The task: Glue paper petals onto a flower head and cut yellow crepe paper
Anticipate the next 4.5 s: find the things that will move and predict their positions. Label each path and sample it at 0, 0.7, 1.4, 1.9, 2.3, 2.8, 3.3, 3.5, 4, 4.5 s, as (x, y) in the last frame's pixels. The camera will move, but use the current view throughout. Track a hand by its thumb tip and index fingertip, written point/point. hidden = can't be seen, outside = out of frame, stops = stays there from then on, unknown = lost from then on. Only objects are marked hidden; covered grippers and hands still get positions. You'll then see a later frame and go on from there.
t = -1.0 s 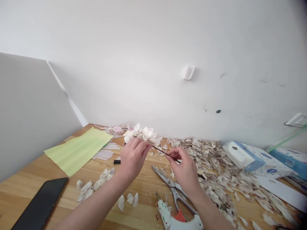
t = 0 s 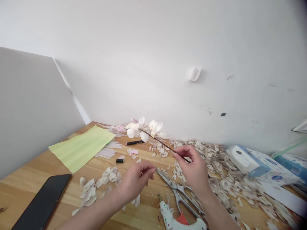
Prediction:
flower branch with white petals: (149, 134) (150, 137) (147, 150) stops
left hand: (154, 168)/(155, 174) (149, 179)/(153, 184) (141, 182)/(143, 185) (140, 186)/(137, 185) (141, 187)/(135, 195) (139, 185)/(130, 198) (138, 185)/(141, 184) (147, 183)/(151, 180) (113, 162)/(112, 162) (129, 221)/(137, 195)
right hand: (176, 152)/(177, 152) (174, 151)/(172, 154) (161, 153)/(164, 156) (160, 156)/(161, 157) (160, 157)/(160, 157) (161, 157)/(161, 156) (169, 155)/(171, 153) (169, 169)/(172, 166) (169, 188)/(171, 192) outside/(171, 209)

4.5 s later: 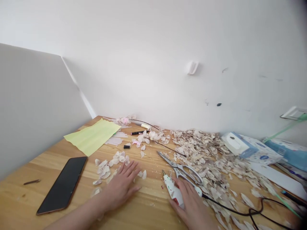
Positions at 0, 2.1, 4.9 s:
yellow crepe paper sheet: (93, 135) (167, 155) (133, 205)
right hand: (174, 198)/(172, 181) (180, 153)/(184, 143) unknown

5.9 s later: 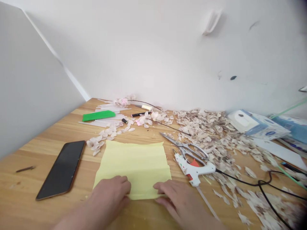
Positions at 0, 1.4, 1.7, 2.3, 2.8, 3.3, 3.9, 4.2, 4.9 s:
left hand: (123, 193)/(126, 201) outside/(151, 192) outside/(149, 192) outside/(149, 193) outside/(146, 194) outside/(124, 194) (140, 195)/(147, 187) (148, 198)/(152, 193) (142, 190)/(145, 170)
right hand: (161, 198)/(155, 191) (158, 182)/(152, 176) (159, 184)/(153, 176) (144, 225)/(143, 188) outside/(151, 189) outside/(159, 188) (188, 158)/(185, 153) (200, 154)/(196, 149) (190, 152)/(190, 149)

